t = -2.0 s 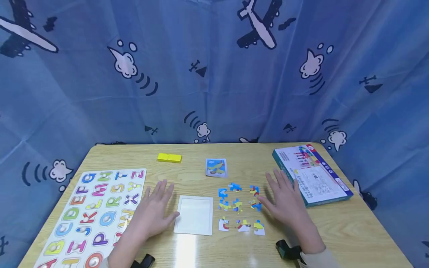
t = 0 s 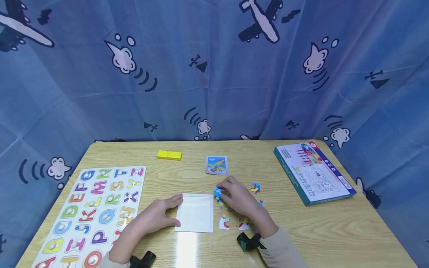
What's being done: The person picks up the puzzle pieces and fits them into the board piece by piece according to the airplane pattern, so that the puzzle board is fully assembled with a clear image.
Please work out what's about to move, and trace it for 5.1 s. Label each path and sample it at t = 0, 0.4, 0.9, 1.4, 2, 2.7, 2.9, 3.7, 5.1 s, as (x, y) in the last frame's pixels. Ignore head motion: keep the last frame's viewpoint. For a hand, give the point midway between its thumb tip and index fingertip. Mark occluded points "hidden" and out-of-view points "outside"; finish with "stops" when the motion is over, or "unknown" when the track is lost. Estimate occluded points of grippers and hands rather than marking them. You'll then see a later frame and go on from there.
blue puzzle corner piece with cloud: (219, 193) (205, 199) (189, 201) stops
sky-blue puzzle edge piece: (236, 185) (236, 185) (236, 185) (236, 185) (236, 185) (236, 185) (235, 185) (235, 185) (219, 189)
right hand: (225, 191) (213, 196) (197, 199) (194, 198) (193, 198) (210, 188) (226, 184) (243, 184) (227, 188)

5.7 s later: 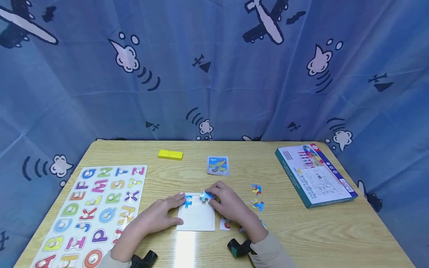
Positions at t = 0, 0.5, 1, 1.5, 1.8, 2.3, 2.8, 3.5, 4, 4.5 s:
sky-blue puzzle edge piece: (206, 197) (197, 200) stops
right hand: (214, 195) (205, 198) (204, 198) (204, 199) (204, 199) (204, 199) (211, 196) (248, 186) (264, 185) (263, 187)

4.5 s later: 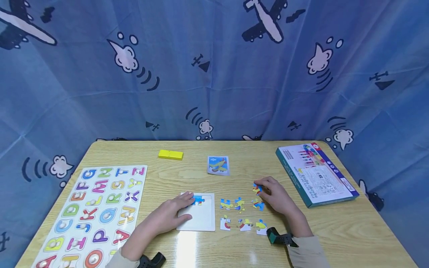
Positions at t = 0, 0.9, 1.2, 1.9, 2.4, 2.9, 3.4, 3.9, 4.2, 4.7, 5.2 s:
blue, red and yellow puzzle corner piece: (257, 188) (257, 189) (251, 189) (228, 197) (211, 202) (206, 201) stops
right hand: (263, 186) (263, 186) (256, 186) (233, 195) (217, 199) (212, 199) (212, 200) (212, 199) (217, 198) (231, 201) (234, 204)

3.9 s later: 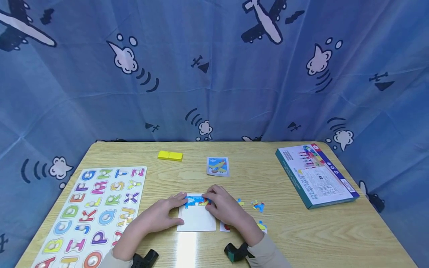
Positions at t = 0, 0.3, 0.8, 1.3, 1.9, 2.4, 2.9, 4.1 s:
yellow and blue puzzle edge piece: (225, 205) (225, 205) (225, 205) (225, 204) (225, 203) (217, 204) (195, 212) (187, 210)
right hand: (211, 200) (216, 199) (231, 202) (233, 205) (232, 203) (224, 203) (202, 209) (195, 209)

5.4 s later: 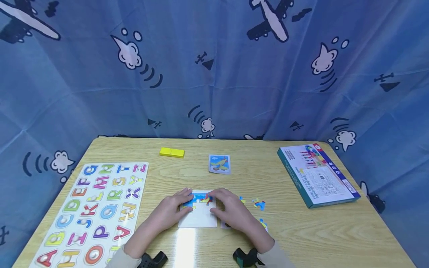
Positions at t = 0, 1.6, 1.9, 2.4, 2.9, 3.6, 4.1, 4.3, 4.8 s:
mostly yellow puzzle centre piece: (242, 200) (239, 203) (238, 203) (238, 203) (227, 206) (200, 209) (198, 208) stops
right hand: (216, 201) (247, 202) (244, 203) (243, 203) (232, 205) (206, 208) (202, 207) stops

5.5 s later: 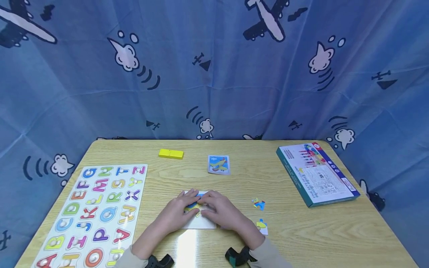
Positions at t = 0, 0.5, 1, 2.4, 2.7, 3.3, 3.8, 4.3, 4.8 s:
blue puzzle piece with yellow tab: (259, 204) (259, 204) (259, 204) (259, 203) (255, 204) (240, 204) (223, 205) (210, 207) (207, 208)
right hand: (207, 205) (236, 197) (259, 199) (263, 202) (260, 202) (245, 202) (229, 203) (216, 205) (212, 206)

